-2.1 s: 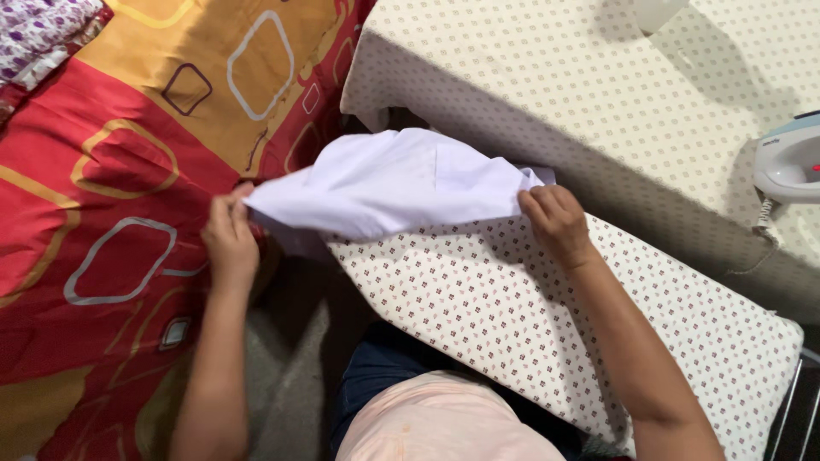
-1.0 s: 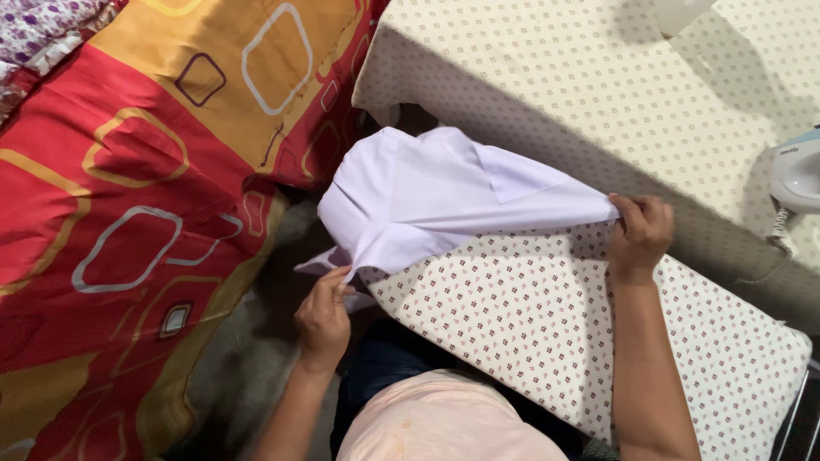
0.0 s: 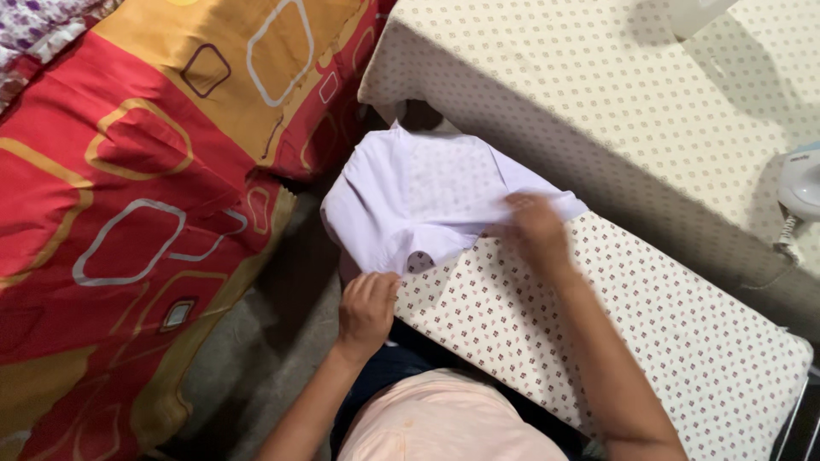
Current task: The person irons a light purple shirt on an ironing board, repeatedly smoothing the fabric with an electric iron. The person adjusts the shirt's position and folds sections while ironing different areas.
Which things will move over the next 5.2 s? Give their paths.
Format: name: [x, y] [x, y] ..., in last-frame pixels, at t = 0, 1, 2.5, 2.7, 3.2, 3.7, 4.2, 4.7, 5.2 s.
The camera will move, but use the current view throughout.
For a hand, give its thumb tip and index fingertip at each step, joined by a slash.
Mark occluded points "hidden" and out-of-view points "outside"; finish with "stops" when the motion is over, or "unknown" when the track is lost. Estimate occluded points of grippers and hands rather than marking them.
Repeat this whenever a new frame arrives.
light purple shirt: [429, 199] [414, 223] [436, 209] [439, 206] [433, 201] [425, 175] [309, 107] [241, 91] [96, 144]
left hand: [396, 286]/[396, 279] [325, 237]/[323, 210] [392, 200]/[401, 180] [403, 187]/[410, 167] [421, 287]/[424, 237] [344, 187]/[356, 177] [193, 13]/outside outside outside
right hand: [509, 222]/[506, 211] [426, 125]/[448, 145] [562, 206]/[565, 193] [544, 233]/[540, 210] [530, 233]/[533, 215] [478, 252]/[481, 237] [450, 221]/[454, 200] [359, 165]/[329, 109] [330, 220]/[305, 159]

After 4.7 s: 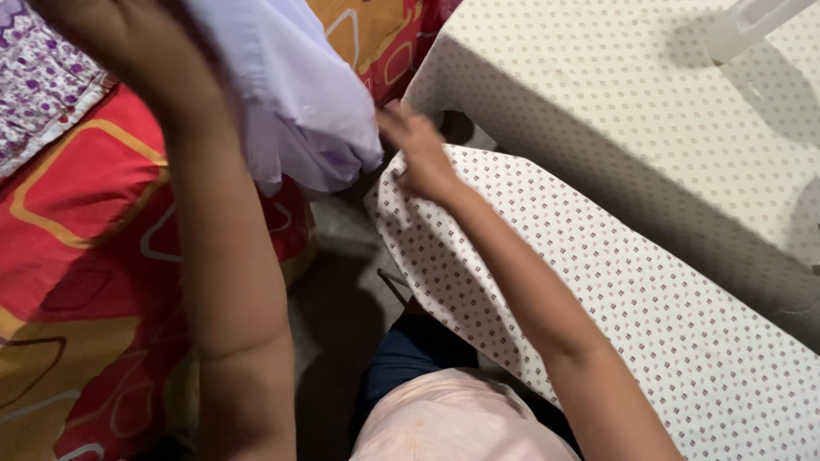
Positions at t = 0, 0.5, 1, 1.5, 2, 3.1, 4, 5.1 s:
light purple shirt: [301, 102] [173, 146] [215, 220] [623, 284] [540, 343] [579, 334] [586, 357] [611, 336]
left hand: outside [114, 22]/outside [186, 74]/[174, 51] [429, 74]/[442, 52] [404, 238]/[425, 226] [631, 238]/[620, 239] [660, 281]/[645, 280] [623, 169]/[645, 171]
right hand: [399, 177]/[375, 123] [368, 228]/[350, 169] [448, 340]/[430, 329] outside outside [751, 270]/[764, 250] [690, 285]/[687, 272] [743, 448]/[775, 419]

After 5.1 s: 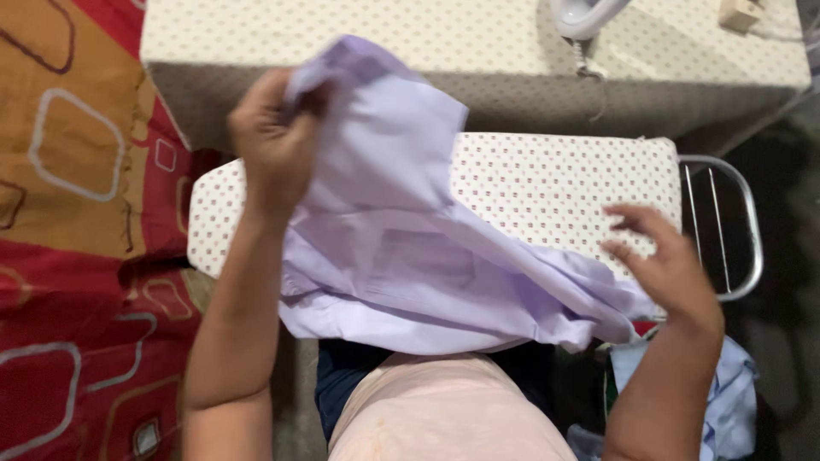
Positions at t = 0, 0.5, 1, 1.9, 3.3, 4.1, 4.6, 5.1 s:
light purple shirt: [416, 243] [360, 250] [389, 268] [396, 249] [389, 252] [392, 253] [388, 253] [400, 241]
left hand: [314, 96]/[328, 86] [133, 103]/[145, 113] [167, 114]/[175, 131] [170, 104]/[185, 130] [153, 123]/[172, 132] [142, 135]/[162, 142] [139, 141]/[157, 148] [128, 138]/[149, 144]
right hand: [597, 251]/[606, 211] [569, 323]/[585, 294] [691, 228]/[695, 224] [656, 253]/[669, 235] [501, 259]/[514, 241] [512, 229]/[524, 221] [515, 238]/[518, 221] [503, 165]/[509, 157]

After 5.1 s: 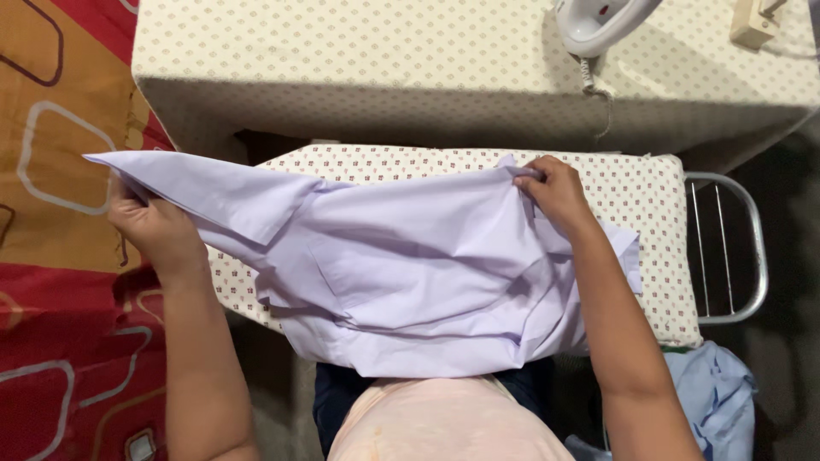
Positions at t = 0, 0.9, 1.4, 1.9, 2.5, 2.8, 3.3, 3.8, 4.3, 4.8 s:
light purple shirt: [410, 262] [411, 258] [441, 290] [410, 373] [458, 242] [462, 242] [460, 250] [447, 254] [431, 262] [433, 260]
left hand: [142, 160]/[163, 165] [160, 186]/[171, 186] [230, 237]/[232, 223] [172, 194]/[183, 177] [344, 61]/[334, 60] [334, 129]/[304, 100] [280, 348]/[271, 322] [248, 339]/[255, 337] [205, 334]/[200, 334] [213, 326]/[195, 321]
right hand: [516, 184]/[523, 176] [541, 156]/[543, 148] [723, 284]/[710, 286] [741, 291]/[740, 289] [632, 137]/[641, 142] [631, 163]/[653, 167] [612, 328]/[603, 323] [631, 344]/[628, 333] [612, 370]/[610, 347] [605, 338]/[617, 329]

